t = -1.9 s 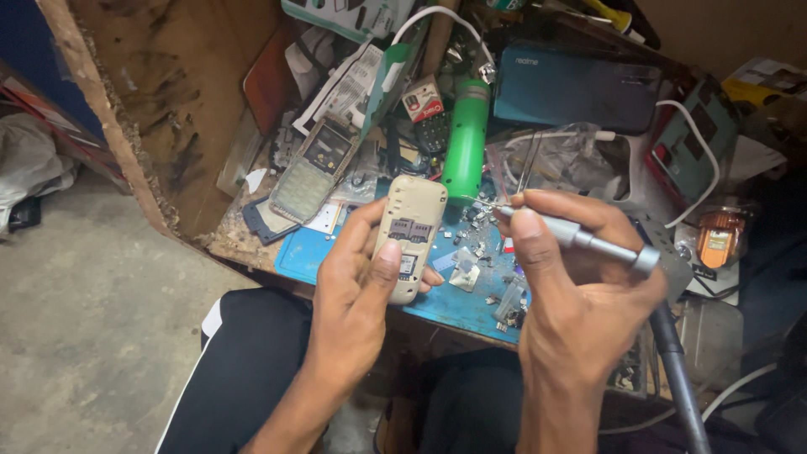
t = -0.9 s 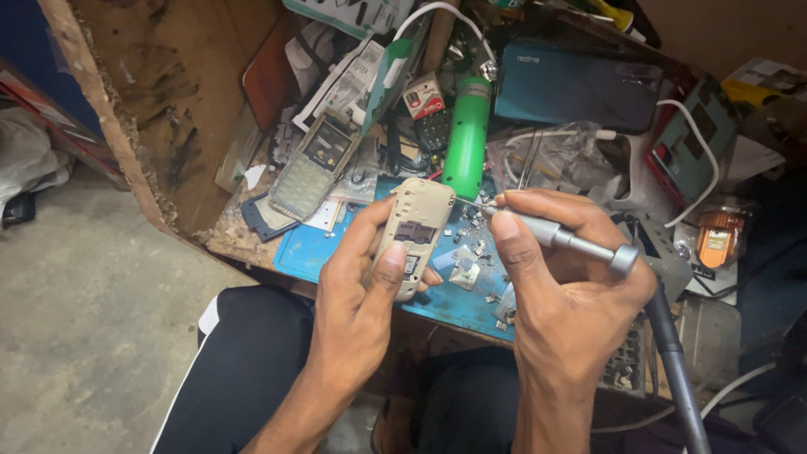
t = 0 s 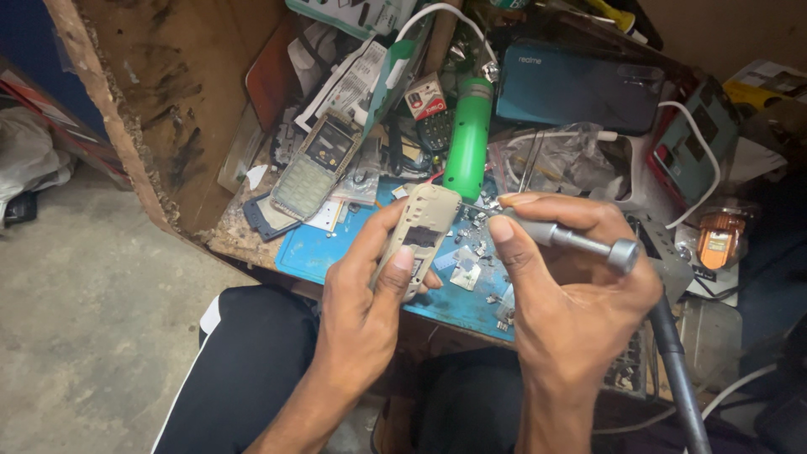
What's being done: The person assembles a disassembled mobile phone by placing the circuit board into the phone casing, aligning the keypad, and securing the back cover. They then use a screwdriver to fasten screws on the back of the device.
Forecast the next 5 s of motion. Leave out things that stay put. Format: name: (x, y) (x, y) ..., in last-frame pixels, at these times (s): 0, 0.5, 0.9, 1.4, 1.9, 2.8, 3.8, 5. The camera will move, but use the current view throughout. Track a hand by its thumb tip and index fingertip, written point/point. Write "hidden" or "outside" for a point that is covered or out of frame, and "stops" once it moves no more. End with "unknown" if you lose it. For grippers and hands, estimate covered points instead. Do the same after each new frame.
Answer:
beige mobile phone: (417, 241) (418, 247) (418, 251) (421, 255) (416, 255) (425, 257) stops
silver precision screwdriver: (552, 233) (548, 222) (535, 227) (539, 238) (534, 238) (555, 242) (563, 241) (571, 233)
left hand: (412, 246)/(417, 205) (413, 249)/(421, 208) (412, 247)/(423, 209) (414, 248)/(426, 212) (413, 250)/(424, 213) (418, 249)/(432, 215) (414, 247)/(431, 207) (408, 244)/(429, 209)
right hand: (495, 216)/(519, 205) (525, 206)/(572, 184) (519, 215)/(537, 194) (514, 215)/(547, 188) (501, 220)/(529, 193) (516, 215)/(545, 201) (529, 233)/(558, 212) (551, 230)/(568, 218)

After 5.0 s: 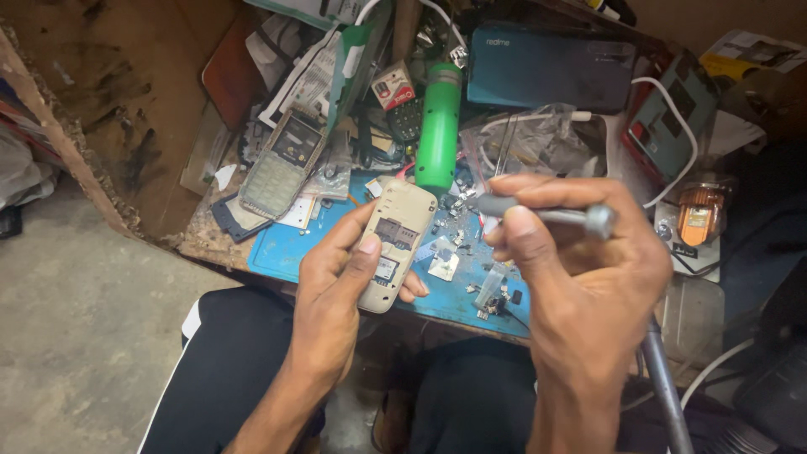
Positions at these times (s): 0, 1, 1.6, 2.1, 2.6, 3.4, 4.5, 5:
beige mobile phone: (393, 245) (392, 243) (393, 243) (332, 224) (316, 221) (282, 215) (382, 251) (382, 249)
silver precision screwdriver: (532, 212) (513, 215) (543, 207) (508, 214) (464, 194) (401, 245) (440, 235) (444, 237)
left hand: (373, 234)/(398, 197) (373, 235)/(397, 195) (373, 233)/(397, 195) (316, 213)/(337, 177) (290, 209)/(312, 170) (251, 205)/(274, 175) (391, 244)/(397, 240) (397, 248)/(396, 247)
right hand: (511, 209)/(530, 197) (485, 208)/(508, 195) (526, 192)/(544, 187) (499, 201)/(509, 196) (474, 197)/(456, 203) (381, 253)/(392, 247) (396, 235)/(408, 245) (404, 240)/(409, 256)

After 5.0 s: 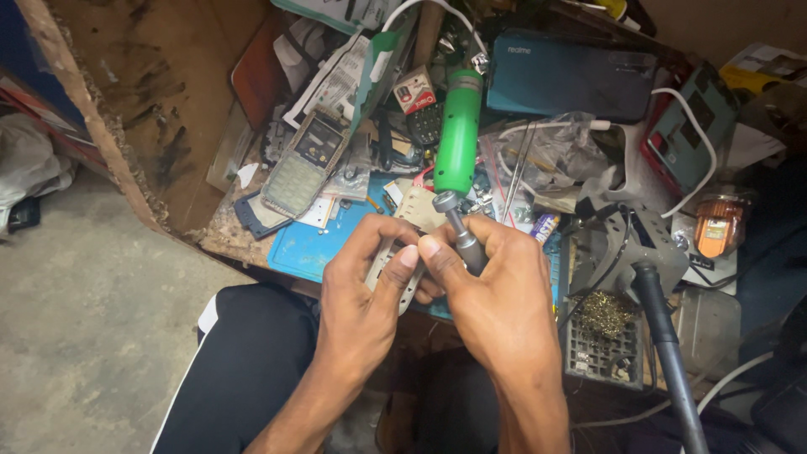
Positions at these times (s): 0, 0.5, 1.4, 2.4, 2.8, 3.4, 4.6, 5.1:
silver precision screwdriver: (465, 238) (468, 239) (463, 247) (546, 228) (510, 227) (508, 227) (555, 217) (550, 218)
left hand: (419, 247)/(417, 247) (417, 245)/(416, 243) (406, 237)/(398, 236) (404, 238)/(407, 242) (403, 238)/(408, 243) (405, 240)/(408, 244) (407, 243)/(416, 225) (411, 242)/(411, 205)
right hand: (426, 240)/(429, 256) (427, 242)/(425, 251) (420, 248)/(403, 245) (530, 218)/(491, 203) (464, 229)/(476, 212) (463, 231)/(472, 214) (526, 208)/(526, 189) (509, 206)/(520, 192)

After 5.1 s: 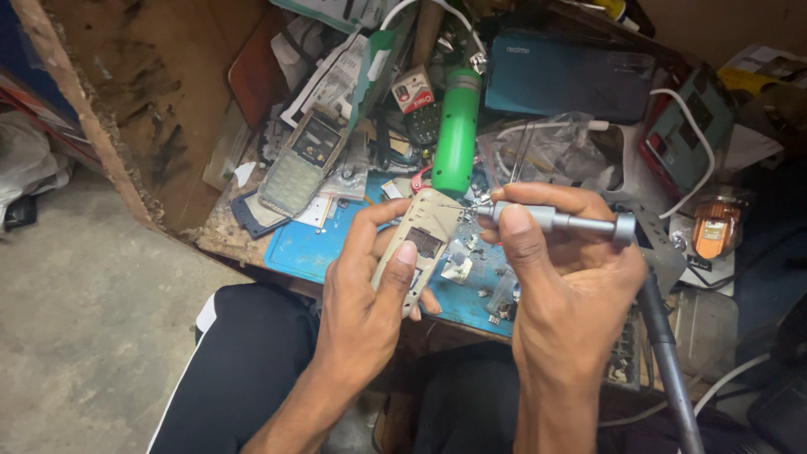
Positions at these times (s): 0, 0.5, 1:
silver precision screwdriver: (550, 218) (533, 221) (523, 224)
right hand: (508, 206)/(520, 192) (487, 211)/(502, 191) (476, 218)/(494, 195)

